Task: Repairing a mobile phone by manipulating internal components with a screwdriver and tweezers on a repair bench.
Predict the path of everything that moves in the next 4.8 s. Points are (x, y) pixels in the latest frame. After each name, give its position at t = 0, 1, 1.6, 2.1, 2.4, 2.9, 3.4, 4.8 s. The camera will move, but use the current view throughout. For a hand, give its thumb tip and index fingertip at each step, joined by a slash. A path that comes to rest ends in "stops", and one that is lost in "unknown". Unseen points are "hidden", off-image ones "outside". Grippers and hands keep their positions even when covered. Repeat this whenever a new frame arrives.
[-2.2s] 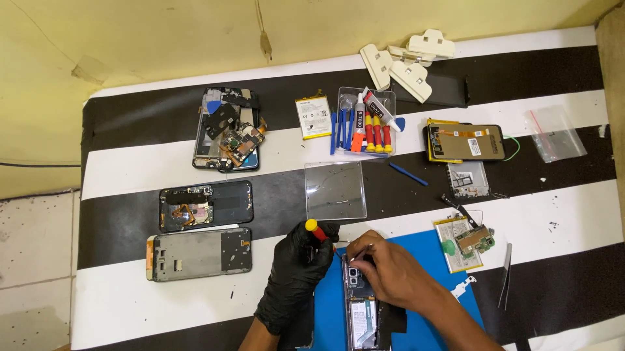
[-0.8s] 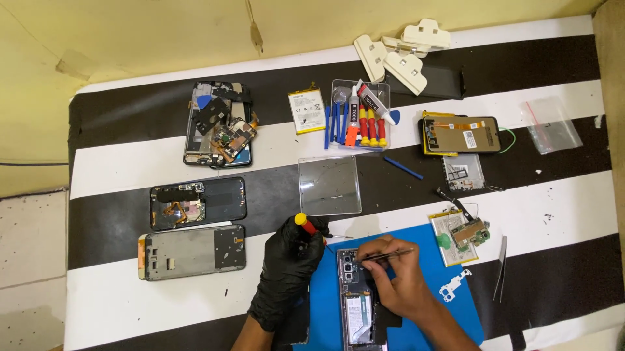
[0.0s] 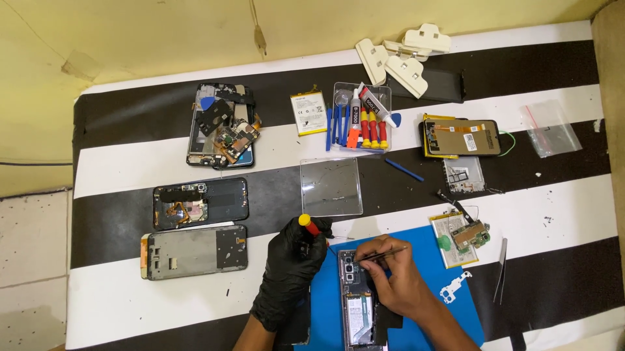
red and yellow screwdriver: (314, 230) (314, 231) (318, 233) (320, 234) (321, 234) (331, 235) (327, 231) (330, 236)
metal tweezers: (382, 254) (453, 248) (413, 273) (420, 264) (421, 265) (431, 286) (402, 300) (429, 287)
right hand: (366, 262)/(377, 253) (432, 252)/(451, 248) (393, 279)/(400, 275) (400, 269)/(416, 264) (403, 269)/(402, 261) (413, 293)/(430, 273) (389, 314)/(395, 285) (411, 300)/(434, 273)

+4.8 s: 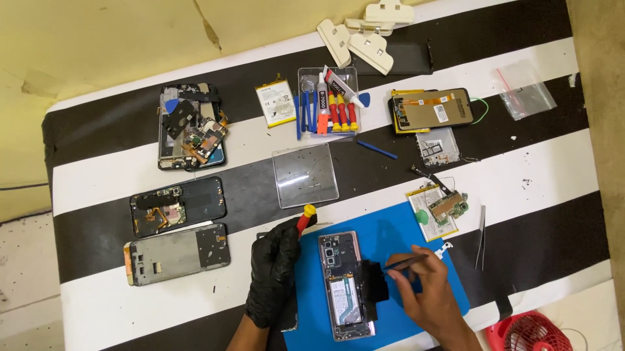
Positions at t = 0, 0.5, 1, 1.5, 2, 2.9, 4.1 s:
red and yellow screwdriver: (302, 224) (303, 226) (352, 254) (381, 262) (377, 270) (356, 275) (366, 271)
metal tweezers: (405, 262) (407, 259) (384, 246) stops
left hand: (293, 234)/(303, 214) (292, 240)/(299, 219) (345, 262)/(345, 224) (320, 240)/(324, 212) (318, 239)/(325, 218) (318, 240)/(324, 218) (274, 225)/(283, 211)
right hand: (391, 277)/(411, 249) (397, 271)/(418, 234) (374, 273)/(376, 233) (381, 270)/(395, 243) (377, 276)/(397, 264) (353, 285)/(361, 271) (376, 279)/(373, 270)

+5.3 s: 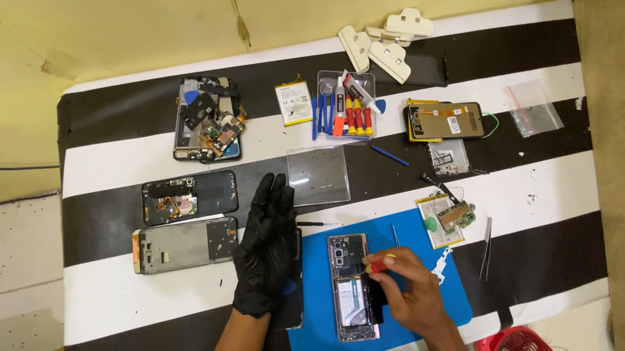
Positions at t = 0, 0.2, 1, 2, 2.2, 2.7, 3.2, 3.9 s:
red and yellow screwdriver: (376, 266) (379, 268) (376, 275) (363, 275) (364, 273) (355, 279) (364, 272) (363, 274)
left hand: (268, 222)/(267, 184) (289, 231)/(270, 183) (253, 225)/(264, 208) (263, 236)/(257, 229) stops
right hand: (377, 276)/(384, 258) (367, 286)/(392, 257) (365, 288)/(380, 269) (354, 286)/(373, 264) (356, 285)/(376, 261) (348, 292)/(359, 270) (352, 287)/(372, 257) (349, 287)/(366, 259)

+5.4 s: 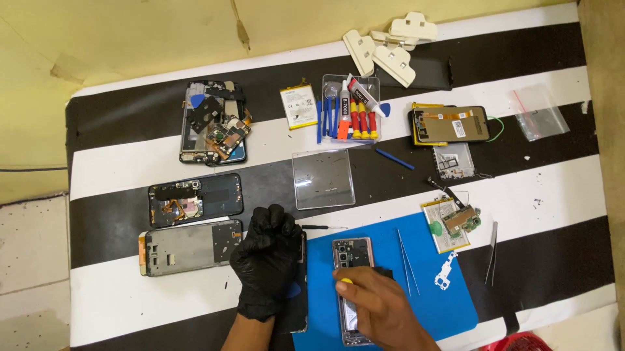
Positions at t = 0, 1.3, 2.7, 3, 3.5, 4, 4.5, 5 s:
red and yellow screwdriver: (346, 282) (357, 278) (359, 274) (355, 272) (351, 274) (348, 276) (352, 274) (350, 279)
left hand: (266, 239)/(265, 226) (270, 234)/(270, 218) (270, 236)/(265, 184) (269, 236)/(275, 183) (269, 231)/(274, 190) (275, 232)/(278, 190) (273, 239)/(283, 194) (271, 239)/(281, 196)
right hand: (343, 297)/(343, 283) (359, 287)/(363, 274) (359, 282)/(367, 263) (357, 277)/(362, 264) (340, 293)/(355, 268) (358, 284)/(354, 273) (352, 291)/(356, 265) (356, 284)/(355, 272)

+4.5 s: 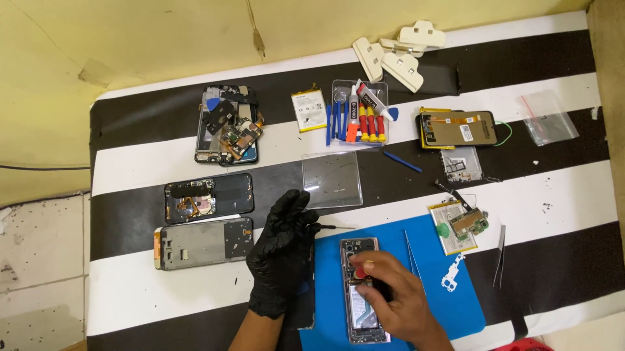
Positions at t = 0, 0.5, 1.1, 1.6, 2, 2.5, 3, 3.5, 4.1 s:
right hand: (359, 290)/(364, 263) (363, 283)/(363, 270) (348, 295)/(356, 270) (359, 283)/(359, 266) (368, 280)/(370, 264) (356, 292)/(368, 266) (351, 285)/(364, 266) (364, 283)/(373, 262) (352, 284)/(369, 263)

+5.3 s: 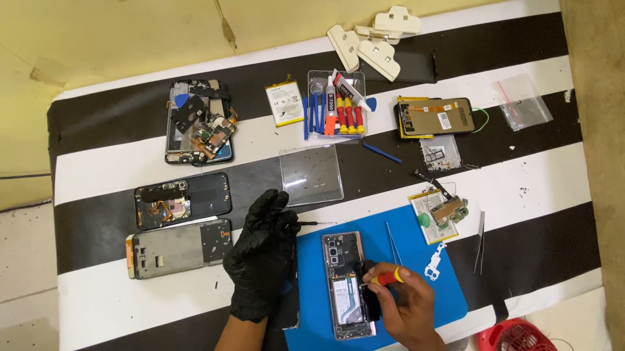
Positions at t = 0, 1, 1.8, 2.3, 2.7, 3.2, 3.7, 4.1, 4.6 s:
red and yellow screwdriver: (384, 279) (375, 288) (378, 285) (377, 287) (381, 286) (376, 285) (377, 285) (378, 281) (382, 281)
left hand: (260, 235)/(272, 195) (259, 236)/(272, 194) (219, 227)/(237, 180) (225, 230)/(241, 182) (225, 232)/(245, 183) (222, 236)/(245, 184) (225, 231)/(243, 182) (231, 231)/(244, 180) (228, 231)/(250, 192)
right hand: (376, 288)/(400, 266) (376, 298)/(385, 282) (380, 297)/(391, 275) (364, 300)/(394, 282) (380, 295)/(397, 278) (374, 302)/(386, 278) (372, 294)/(389, 276) (381, 290)/(389, 271) (378, 292)/(394, 265)

